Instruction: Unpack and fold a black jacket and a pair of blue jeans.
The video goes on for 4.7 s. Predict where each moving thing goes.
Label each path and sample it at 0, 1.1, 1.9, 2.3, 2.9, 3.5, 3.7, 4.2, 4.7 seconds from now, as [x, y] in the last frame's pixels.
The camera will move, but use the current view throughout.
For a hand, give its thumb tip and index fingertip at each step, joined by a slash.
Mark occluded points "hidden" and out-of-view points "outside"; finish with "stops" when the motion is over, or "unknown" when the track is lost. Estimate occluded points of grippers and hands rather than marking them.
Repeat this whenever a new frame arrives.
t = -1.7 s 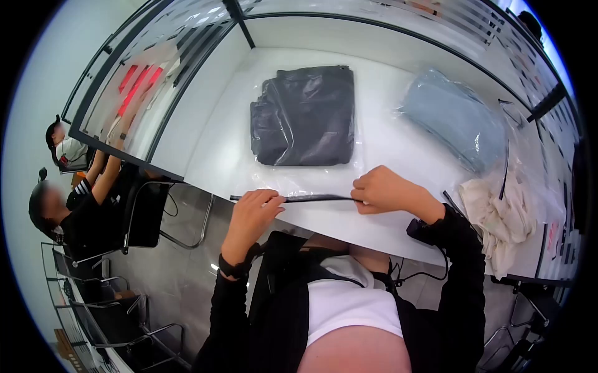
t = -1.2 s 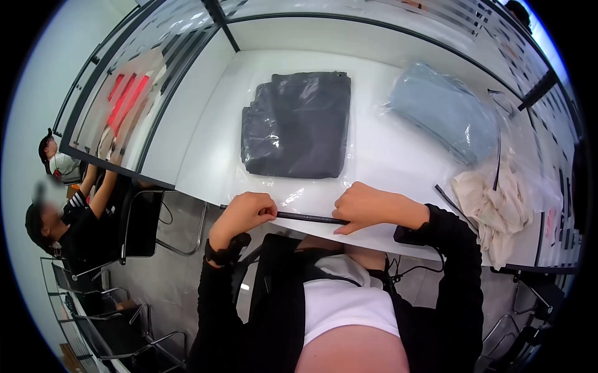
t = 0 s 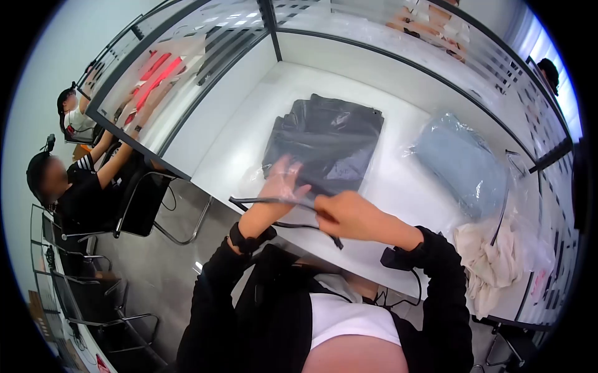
black jacket: [324, 145] [308, 183] [335, 151] [290, 104] [303, 127] [303, 127] [303, 127] [306, 128] [335, 141]
clear plastic bag with black zipper: [318, 163] [366, 144] [457, 180] [473, 181] stops
left hand: [307, 186]/[302, 161] [268, 198]/[269, 175] [332, 182]/[348, 171] [228, 89]/[227, 73] [301, 170]/[305, 145] [302, 170]/[305, 146] [310, 171]/[310, 146] [266, 132]/[262, 126] [378, 215]/[391, 189]
right hand: [321, 221]/[325, 213] [440, 77]/[438, 83] [502, 128]/[505, 115] [387, 180]/[387, 166] [365, 204]/[394, 201] [429, 248]/[433, 236] [405, 229]/[420, 239] [373, 209]/[369, 185] [417, 194]/[409, 167]

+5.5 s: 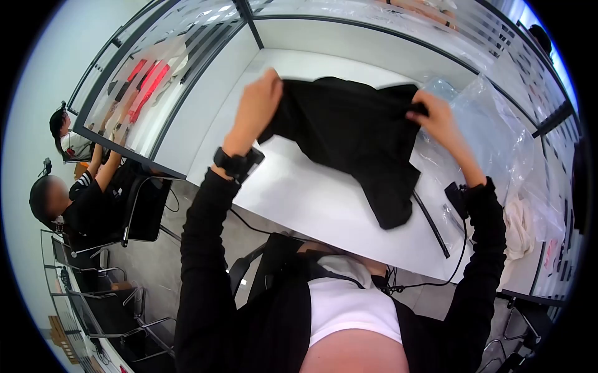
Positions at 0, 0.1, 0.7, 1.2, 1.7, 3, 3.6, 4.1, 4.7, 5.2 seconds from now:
black jacket: [350, 131] [346, 95] [333, 150] [331, 150] [348, 161] [352, 170] [372, 161] [356, 103] [334, 128] [318, 152]
left hand: [279, 81]/[273, 81] [255, 50]/[251, 52] [283, 191]/[278, 181] [309, 180]/[319, 165] [284, 167]/[285, 148] [304, 162]/[316, 139] [391, 88]/[385, 79] unknown
right hand: [411, 113]/[416, 102] [433, 83]/[440, 73] [421, 209]/[420, 197] [409, 212]/[397, 202] [449, 179]/[448, 176] [447, 140]/[427, 115] [451, 175]/[451, 150] unknown

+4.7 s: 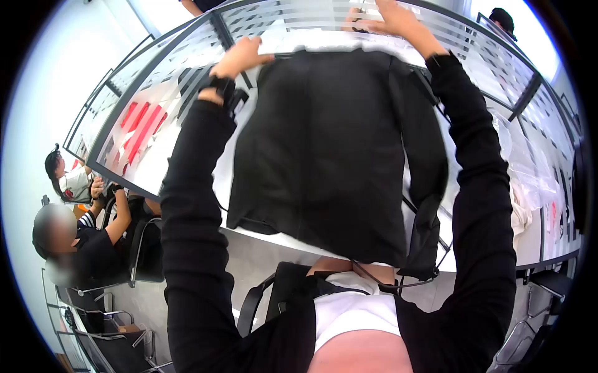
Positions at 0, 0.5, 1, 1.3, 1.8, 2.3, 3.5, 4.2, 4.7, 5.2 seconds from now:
black jacket: [327, 154] [316, 176] [313, 179] [317, 179] [338, 154] [402, 116] [393, 86] [356, 182] [362, 187] [347, 177]
left hand: [270, 56]/[261, 43] [253, 254]/[257, 204] [230, 232]/[239, 206] [235, 238]/[243, 229] [222, 145]/[237, 138] unknown
right hand: [377, 26]/[386, 18] [377, 268]/[357, 240] [374, 260]/[363, 248] [412, 220]/[404, 213] [446, 130]/[436, 122] [523, 48]/[515, 25] unknown

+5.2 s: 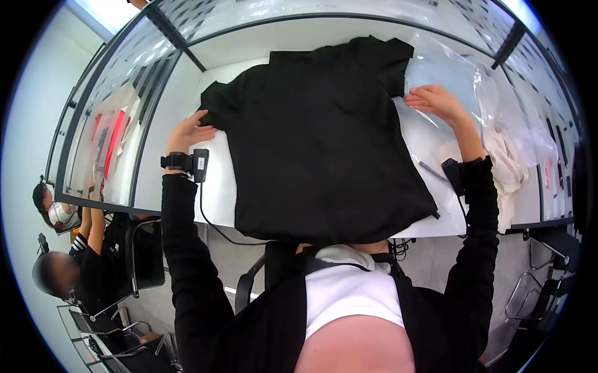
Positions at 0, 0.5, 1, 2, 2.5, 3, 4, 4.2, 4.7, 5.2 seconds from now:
black jacket: [316, 145] [315, 143] [316, 134] [325, 127] [326, 134] [325, 135] [335, 152] [333, 155] [324, 163] [332, 149]
left hand: [207, 111]/[202, 121] [205, 101]/[211, 97] [187, 102]/[178, 92] [174, 115]/[165, 106] [175, 119]/[169, 112] [182, 110]/[178, 102] [312, 238]/[315, 231] [308, 245]/[313, 238] [307, 255]/[311, 243] [242, 116]/[234, 102]
right hand: [412, 88]/[409, 94] [399, 67]/[393, 68] [440, 60]/[426, 48] [483, 67]/[480, 52] [491, 83]/[486, 76] [488, 61]/[486, 56] [504, 52]/[500, 47] [503, 35]/[499, 28] [326, 137]/[310, 116] [386, 72]/[380, 60]

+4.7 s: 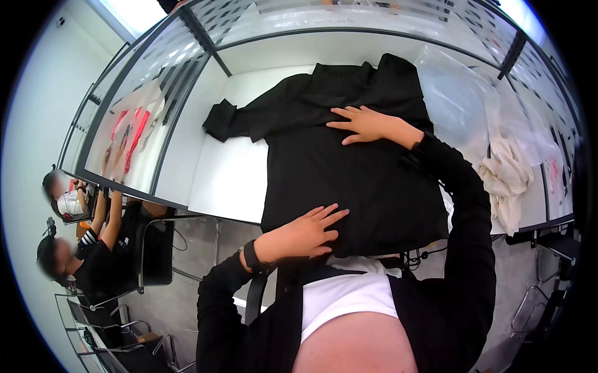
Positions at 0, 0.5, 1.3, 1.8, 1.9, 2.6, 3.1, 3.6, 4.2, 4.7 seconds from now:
black jacket: [346, 163] [352, 153] [359, 144] [359, 143] [358, 144] [355, 150] [355, 146] [359, 143] [388, 124] [365, 143]
left hand: [327, 249]/[331, 237] [268, 119]/[261, 106] [274, 95]/[272, 95] [268, 104]/[262, 101] [267, 102]/[259, 101] [224, 123]/[214, 116] [214, 104]/[214, 98] [226, 101]/[228, 104] [361, 35]/[363, 20] [295, 96]/[291, 88]
right hand: [347, 141]/[333, 121] [401, 83]/[396, 72] [417, 66]/[429, 69] [426, 68]/[435, 71] [426, 67]/[432, 70] [383, 69]/[385, 73] [379, 84]/[377, 88] [378, 88]/[376, 90] [395, 59]/[378, 66] [385, 88]/[389, 81]

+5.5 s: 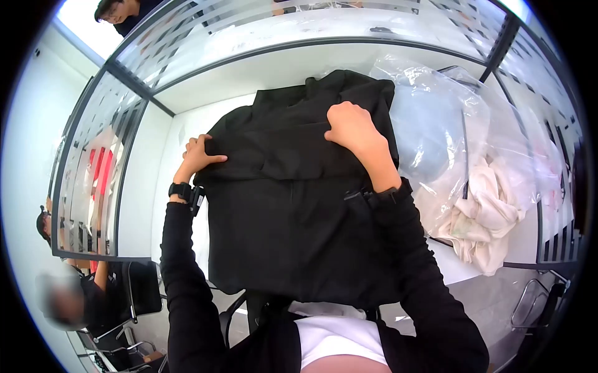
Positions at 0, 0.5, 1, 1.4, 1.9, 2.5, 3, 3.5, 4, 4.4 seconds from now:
black jacket: [299, 191] [299, 189] [299, 188] [297, 189] [268, 195] [250, 166] [243, 185] [242, 188] [244, 184] [246, 182]
left hand: [225, 160]/[209, 138] [217, 144]/[213, 135] [217, 137]/[204, 140] [208, 128]/[202, 125] [189, 142]/[184, 130] [161, 106]/[163, 101] [185, 219]/[186, 212] [187, 216]/[188, 210] [184, 183]/[180, 188] [185, 181]/[191, 178]
right hand: [329, 136]/[340, 128] [337, 107]/[342, 93] [377, 98]/[382, 91] [366, 100]/[374, 87] [323, 97]/[320, 82] [294, 40]/[295, 31] [346, 160]/[327, 150] [333, 174]/[318, 163] [278, 199]/[269, 184] [263, 194]/[247, 178]

